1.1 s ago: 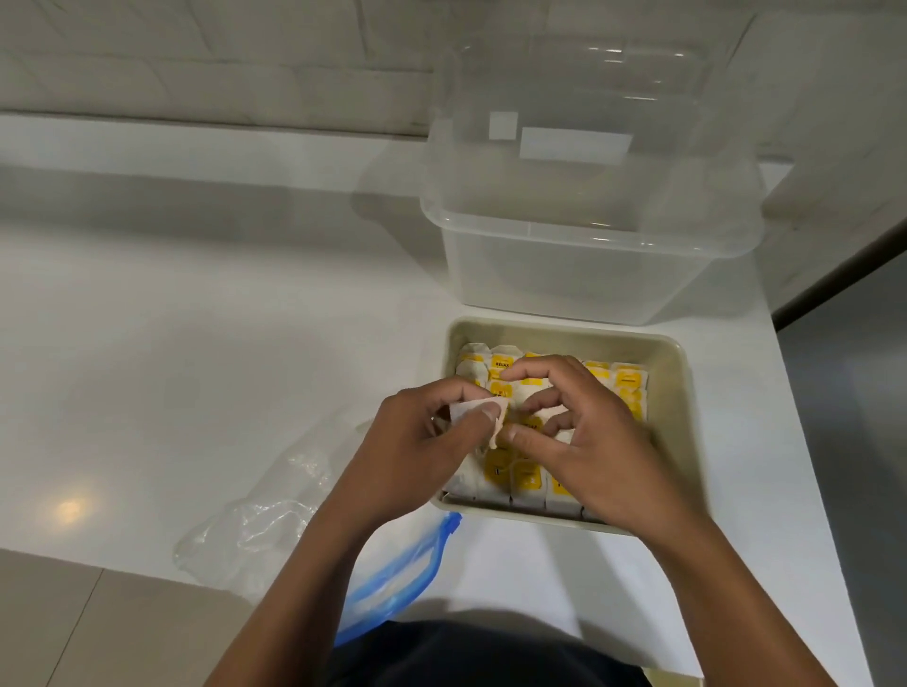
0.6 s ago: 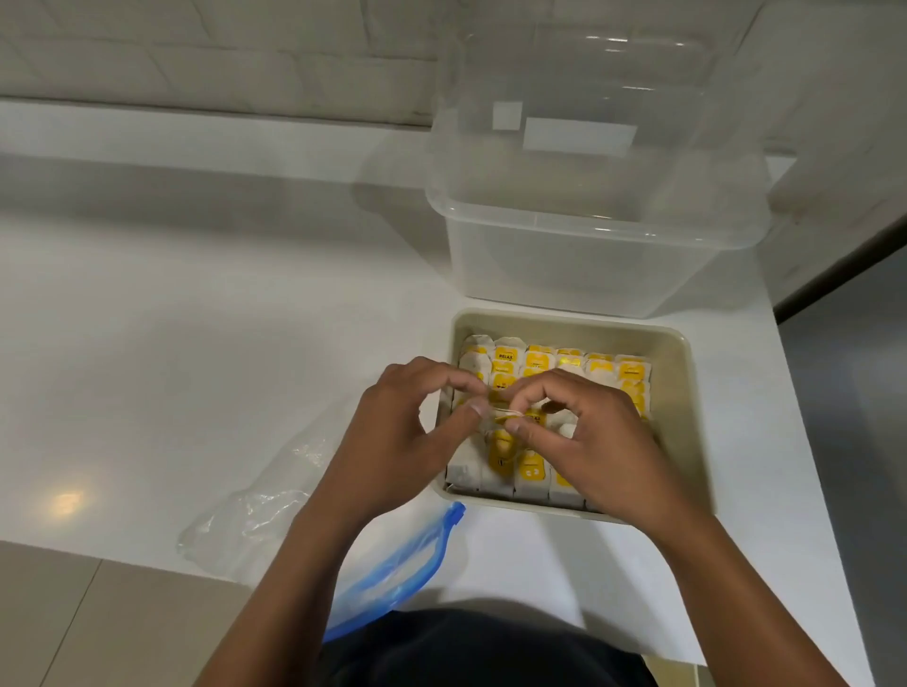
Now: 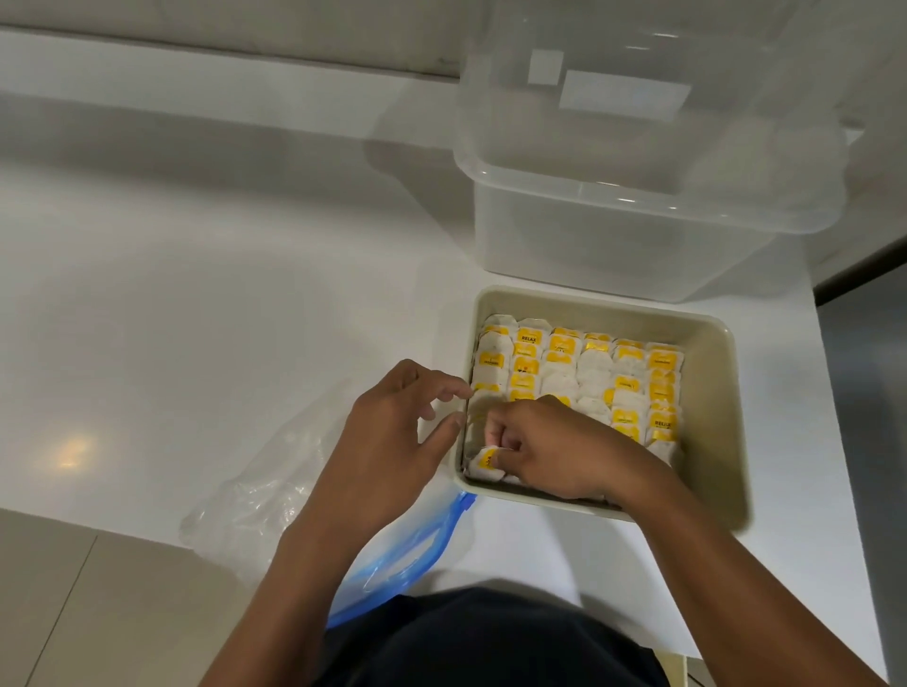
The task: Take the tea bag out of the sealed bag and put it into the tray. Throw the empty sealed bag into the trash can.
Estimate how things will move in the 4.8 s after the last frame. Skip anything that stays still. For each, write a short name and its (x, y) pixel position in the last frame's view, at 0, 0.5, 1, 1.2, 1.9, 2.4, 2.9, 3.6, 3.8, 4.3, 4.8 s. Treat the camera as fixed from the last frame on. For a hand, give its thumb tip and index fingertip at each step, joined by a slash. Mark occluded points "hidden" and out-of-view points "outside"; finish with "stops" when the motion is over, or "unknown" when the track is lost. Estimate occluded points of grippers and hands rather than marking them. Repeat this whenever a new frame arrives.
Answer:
clear zip bag with blue seal: (291, 503) (291, 503) (291, 503) (291, 503) (291, 503) (291, 503) (291, 503) (316, 558) (293, 573) outside outside
left hand: (456, 418)/(473, 395) (460, 416)/(472, 390) (462, 417)/(471, 392) (464, 417)/(474, 390) (461, 418)/(470, 396) (457, 417)/(458, 409) (459, 421)/(464, 413) (318, 500)/(312, 461) (298, 520)/(310, 551) outside outside
right hand: (490, 451)/(491, 452) (484, 441)/(484, 433) (477, 452)/(478, 429) (476, 452)/(495, 433) (491, 458)/(477, 462) (489, 462)/(486, 477) (515, 449)/(496, 436) (297, 649)/(302, 468) (294, 591)/(276, 476) outside outside

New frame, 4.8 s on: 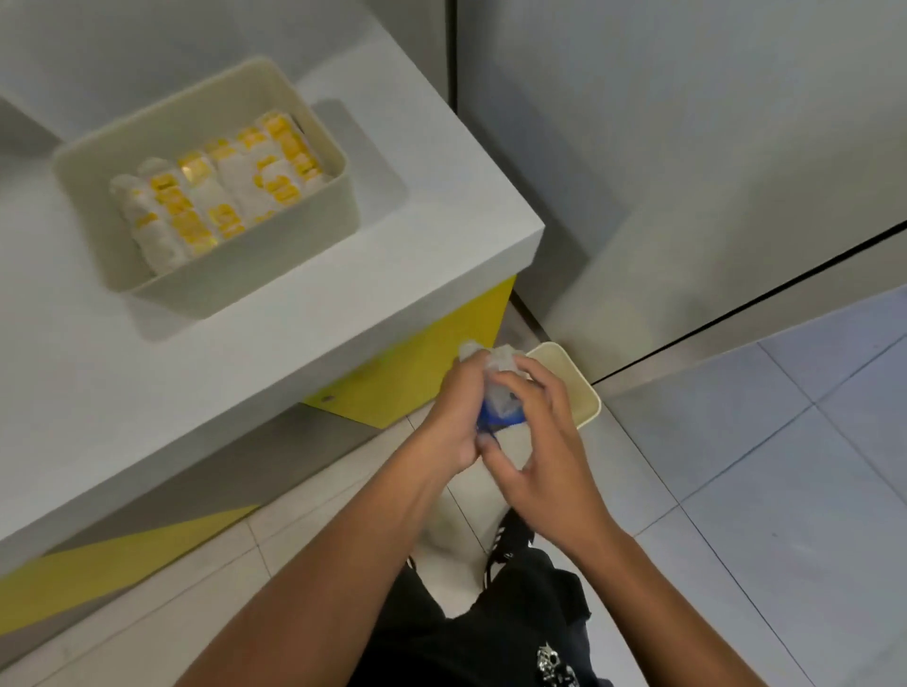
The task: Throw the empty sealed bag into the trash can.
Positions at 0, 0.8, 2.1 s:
clear zip bag with blue seal: (499, 385) (562, 391) (560, 396)
left hand: (498, 358)/(514, 368) (562, 390)/(564, 381) (550, 379)/(549, 371)
right hand: (483, 439)/(489, 376) (545, 409)/(565, 387) (568, 383)/(571, 375)

